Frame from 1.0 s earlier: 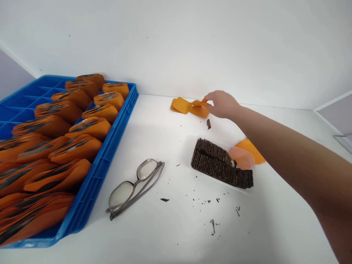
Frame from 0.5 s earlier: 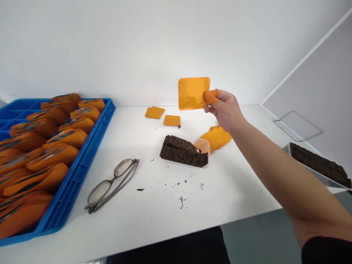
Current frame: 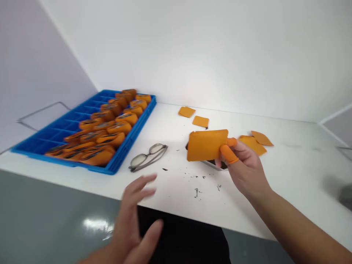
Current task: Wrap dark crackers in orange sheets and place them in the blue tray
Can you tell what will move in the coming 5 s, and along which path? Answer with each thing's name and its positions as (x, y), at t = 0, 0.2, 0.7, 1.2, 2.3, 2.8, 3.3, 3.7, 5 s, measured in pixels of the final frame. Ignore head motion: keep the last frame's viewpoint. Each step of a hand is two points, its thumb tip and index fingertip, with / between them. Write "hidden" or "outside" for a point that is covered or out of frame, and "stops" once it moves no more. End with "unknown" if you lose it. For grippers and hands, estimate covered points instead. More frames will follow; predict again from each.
orange foil-lined pouch: (207, 145) (201, 160) (203, 153) (211, 155) (215, 166) (212, 175) (205, 163) (209, 162) (205, 171)
left hand: (164, 208)/(157, 178) (195, 174)/(191, 164) (202, 156)/(199, 154) (210, 158)/(209, 153) (220, 183)/(220, 150) (218, 180)/(224, 156) (209, 168)/(209, 139) (207, 166)/(210, 146) (207, 183)/(215, 162)
right hand: (222, 145)/(217, 151) (211, 159)/(206, 161) (210, 164)/(211, 149) (215, 159)/(214, 155) (204, 170)/(228, 176) (202, 176)/(223, 182) unknown

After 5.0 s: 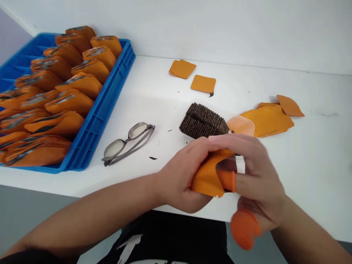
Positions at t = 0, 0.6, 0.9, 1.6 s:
orange foil-lined pouch: (212, 175) (202, 169) (205, 172) (215, 194)
left hand: (213, 187)/(232, 161) (212, 174)/(214, 169) (209, 172)/(212, 172) (216, 190)/(223, 191)
right hand: (236, 229)/(220, 188) (282, 214)/(222, 175) (264, 122)/(259, 121) (226, 122)/(229, 129)

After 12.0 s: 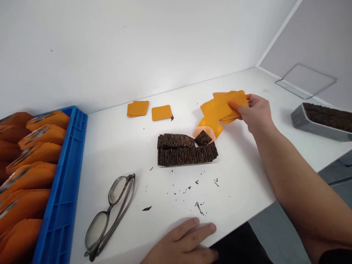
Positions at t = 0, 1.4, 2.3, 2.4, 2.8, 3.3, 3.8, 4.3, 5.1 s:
stack of orange pouches: (224, 106) (179, 186) (185, 202) (185, 203) (182, 210) (172, 201) (168, 198) (156, 191) (162, 207)
orange foil-lined pouch: hidden hidden hidden hidden hidden hidden (172, 201) (175, 184) (205, 140)
left hand: outside outside/(137, 187) (179, 209)/(178, 197) (180, 209)/(180, 198) (189, 210)/(181, 209) (176, 203)/(165, 208) (190, 225)/(159, 190) (175, 204)/(154, 179) (170, 214)/(153, 193)
right hand: (230, 99)/(234, 100) (186, 188)/(180, 179) (174, 222)/(168, 186) (177, 226)/(168, 186) (179, 227)/(170, 209) unknown

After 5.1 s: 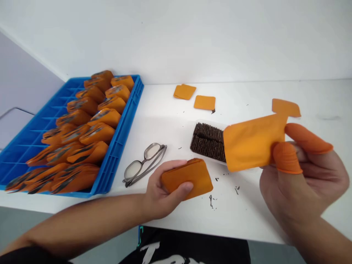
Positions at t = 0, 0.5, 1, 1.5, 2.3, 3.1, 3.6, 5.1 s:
stack of orange pouches: (187, 179) (151, 139) (170, 128) stops
orange foil-lined pouch: (254, 142) (244, 165) (209, 175) (207, 159) (212, 167) (243, 171) (212, 207) (198, 191)
left hand: (192, 187)/(188, 164) (145, 148)/(164, 137) (187, 150)/(201, 126) (216, 164)/(221, 160) (197, 168)/(188, 177) (209, 193)/(202, 183) (232, 236)/(228, 187) (209, 211)/(211, 165)
right hand: (268, 147)/(294, 129) (267, 161)/(280, 148) (227, 168)/(222, 149) (219, 175)/(226, 150) (227, 166)/(227, 139) (237, 181)/(251, 189) (207, 208)/(234, 216) (208, 190)/(212, 200)

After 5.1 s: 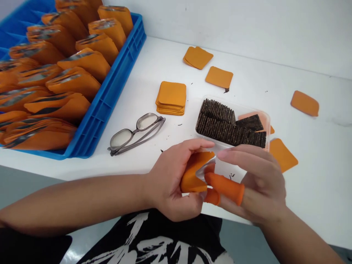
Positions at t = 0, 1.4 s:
right hand: (207, 173)/(211, 184) (224, 176)/(202, 169)

